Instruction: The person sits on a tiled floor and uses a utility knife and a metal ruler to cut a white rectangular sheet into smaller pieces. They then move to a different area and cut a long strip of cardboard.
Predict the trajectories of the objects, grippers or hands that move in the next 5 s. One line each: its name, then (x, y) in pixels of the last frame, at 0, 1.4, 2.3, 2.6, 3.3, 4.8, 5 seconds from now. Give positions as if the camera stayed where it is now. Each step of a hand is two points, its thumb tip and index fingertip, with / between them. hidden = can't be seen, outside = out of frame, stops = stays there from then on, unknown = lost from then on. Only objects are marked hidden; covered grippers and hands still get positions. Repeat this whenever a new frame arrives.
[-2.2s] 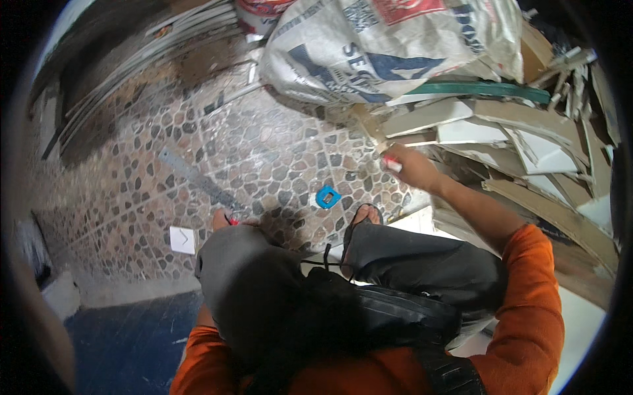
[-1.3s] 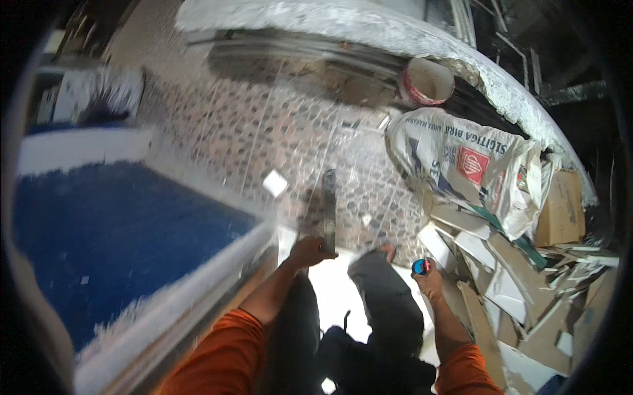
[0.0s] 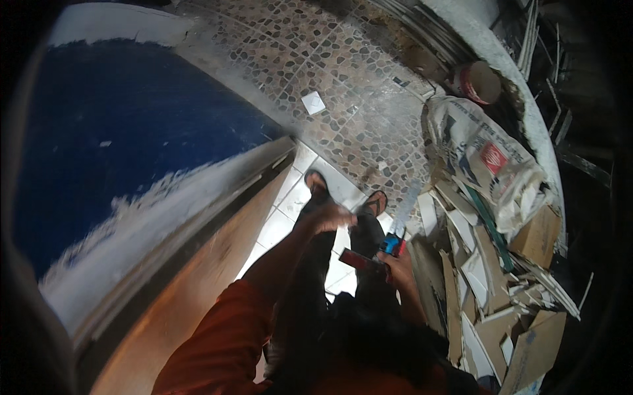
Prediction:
red utility knife: (401, 249) (434, 231) (298, 342) (267, 363) (240, 377) (179, 367) (172, 368)
blue tape measure: (392, 244) (420, 227) (287, 355) (268, 373) (242, 384) (180, 371) (173, 372)
metal square ruler with red handle: (405, 210) (442, 181) (256, 330) (245, 361) (239, 382) (176, 367) (169, 368)
small white square board pieces: (313, 103) (323, 174) (262, 349) (256, 380) (244, 385) (186, 382) (179, 377)
left hand: (356, 220)/(352, 222) (325, 169)/(303, 153) (258, 338)/(263, 325) (249, 374)/(252, 362) (241, 378)/(243, 372) (188, 381)/(186, 374) (182, 376)/(181, 371)
right hand: (378, 255)/(386, 241) (405, 238)/(422, 217) (301, 357)/(290, 334) (280, 375)/(272, 360) (247, 384)/(243, 373) (185, 372)/(186, 369) (175, 371)/(178, 369)

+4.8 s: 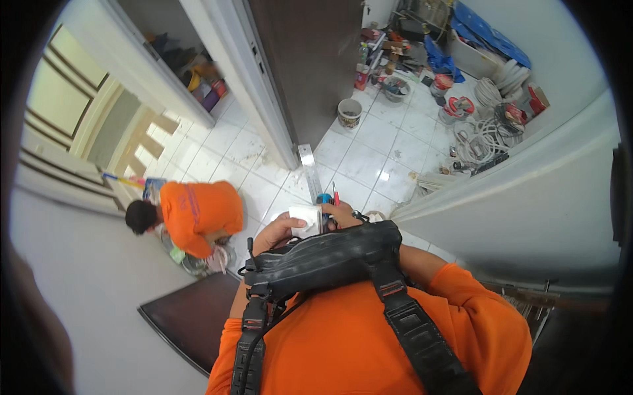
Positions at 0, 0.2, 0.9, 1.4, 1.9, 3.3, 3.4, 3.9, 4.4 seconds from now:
red utility knife: (336, 197) (345, 182) (427, 103) (448, 90) hidden (438, 46) (445, 56) (449, 73) (434, 61)
blue tape measure: (325, 199) (334, 183) (417, 89) (439, 82) (461, 79) (433, 48) (436, 57) (443, 74) (428, 62)
metal square ruler with red handle: (312, 178) (319, 160) (340, 109) (364, 83) (395, 52) (394, 47) (387, 48) (400, 49) (393, 39)
small white square board pieces: (306, 220) (308, 193) hidden hidden (389, 63) (410, 57) (407, 57) (415, 57) (409, 49)
left hand: (304, 223)/(314, 215) (303, 199)/(317, 198) (320, 132)/(322, 137) (356, 95)/(356, 100) (392, 59)/(391, 66) (412, 53)/(407, 59) (410, 55)/(405, 59) (417, 55)/(413, 58) (411, 47)/(408, 51)
right hand: (318, 211)/(321, 213) (331, 185)/(323, 192) (421, 91)/(420, 93) (441, 83)/(441, 89) (462, 79)/(462, 84) (435, 46)/(437, 50) (439, 54)/(441, 58) (444, 72)/(446, 75) (430, 59)/(432, 63)

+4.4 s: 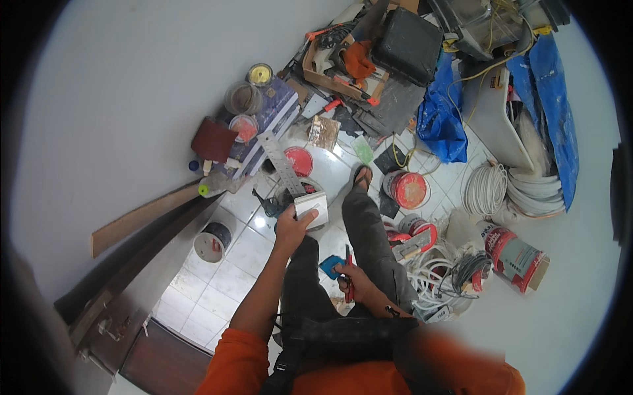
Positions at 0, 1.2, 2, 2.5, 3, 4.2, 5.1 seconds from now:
red utility knife: (348, 269) (387, 190) (311, 71) (304, 68) (298, 66) (288, 72) outside
blue tape measure: (332, 266) (369, 195) (331, 237) (366, 257) (369, 257) (363, 260) (334, 258)
metal square ruler with red handle: (283, 166) (356, 55) stops
small white square board pieces: (312, 209) (355, 187) (327, 228) (362, 252) (364, 252) (359, 255) (332, 251)
long brown cardboard-like strip: hidden hidden hidden hidden hidden (290, 70) (331, 22)
left hand: (315, 211)/(312, 204) (356, 186)/(353, 185) (320, 235)/(326, 230) (350, 255)/(359, 255) (353, 252)/(363, 253) (349, 256)/(357, 259) (323, 255)/(330, 249)
right hand: (339, 265)/(340, 268) (373, 195)/(371, 192) (297, 74)/(297, 75) (286, 68)/(284, 72) (284, 68)/(286, 70) (273, 72)/(278, 73) outside

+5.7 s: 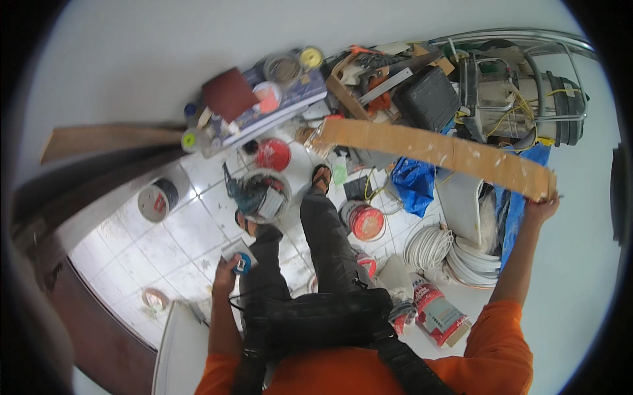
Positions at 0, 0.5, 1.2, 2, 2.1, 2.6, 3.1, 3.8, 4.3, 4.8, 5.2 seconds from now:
red utility knife: (415, 145) (375, 239) (211, 193) (234, 256) (239, 256) (247, 230) (226, 211) (231, 209) (216, 228) (213, 250) (211, 255)
blue tape measure: (240, 263) (231, 307) (234, 309) (229, 285) (230, 275) (234, 248) stops
small white square board pieces: (239, 256) (226, 302) (227, 304) (223, 285) (224, 273) (229, 245) stops
long brown cardboard-like strip: (440, 148) (278, 238) (206, 238) (213, 226) (213, 226) (213, 226) (215, 218) (206, 221) (210, 216) (209, 219) (207, 222)
left hand: (235, 257)/(234, 248) (224, 306)/(224, 299) (236, 305)/(238, 297) (234, 277)/(236, 274) (234, 265)/(236, 262) (239, 240)/(235, 241) (207, 266)/(202, 275) (212, 275)/(209, 271) (213, 260)/(212, 263) (211, 258)/(213, 256) (206, 261)/(209, 256)
right hand: (552, 187)/(546, 174) (378, 212)/(373, 214) (206, 195)/(205, 194) (223, 257)/(230, 256) (229, 258)/(236, 256) (239, 234)/(244, 232) (225, 218)/(226, 213) (212, 197)/(217, 194) (215, 232)/(218, 229) (214, 253)/(217, 248) (213, 258)/(215, 253)

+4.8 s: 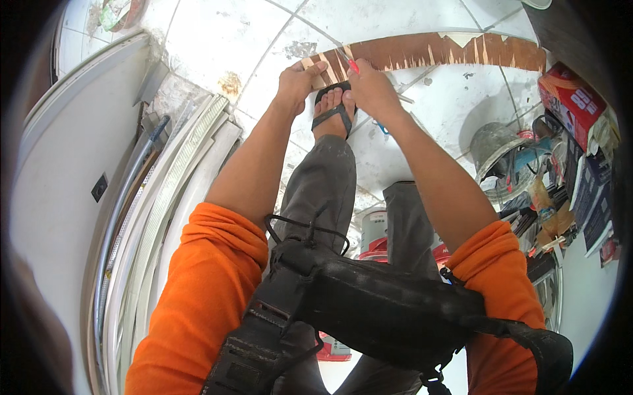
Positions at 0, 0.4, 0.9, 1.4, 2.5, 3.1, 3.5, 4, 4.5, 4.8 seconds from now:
red utility knife: (353, 65) (342, 64) (342, 47) (323, 46) (315, 51) (405, 56) (414, 56) (386, 67) (375, 79) (366, 74)
long brown cardboard-like strip: (427, 49) (422, 46) (418, 35) (412, 36) (401, 34) (439, 35) (437, 41) (422, 34) (421, 45) (424, 45)
left hand: (324, 64)/(322, 63) (312, 54)/(318, 55) (299, 45)/(290, 37) (295, 71)/(308, 43) (291, 73)/(299, 42) (310, 59)/(310, 28) (306, 73)/(299, 42) (293, 59)/(295, 40) (286, 80)/(293, 57) (290, 80)/(293, 48)
right hand: (351, 72)/(357, 72) (339, 74)/(348, 73) (336, 54)/(345, 56) (321, 60)/(329, 56) (313, 63)/(321, 61) (397, 60)/(399, 61) (406, 59)/(404, 59) (376, 65)/(374, 64) (368, 83)/(367, 81) (362, 79)/(363, 78)

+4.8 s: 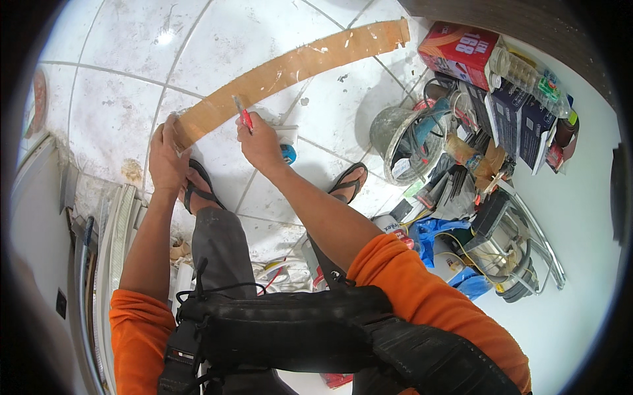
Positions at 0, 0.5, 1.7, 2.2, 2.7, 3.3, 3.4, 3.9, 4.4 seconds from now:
red utility knife: (245, 118) (321, 106) (346, 49) (342, 55) (341, 62) (347, 117) (350, 77) (344, 66) (348, 77)
long brown cardboard-like strip: (289, 68) (244, 82) (270, 73) (319, 42) stops
left hand: (180, 150)/(173, 118) (125, 169)/(121, 140) (299, 73)/(308, 45) (337, 31)/(328, 6) (331, 37)/(320, 11) (334, 39)/(326, 13) stops
right hand: (242, 124)/(243, 123) (312, 109)/(310, 108) (345, 66)/(349, 57) (343, 68)/(346, 61) (337, 72)/(341, 73) (340, 119)/(344, 120) (341, 88)/(347, 87) (335, 76)/(340, 76) (342, 87)/(346, 88)

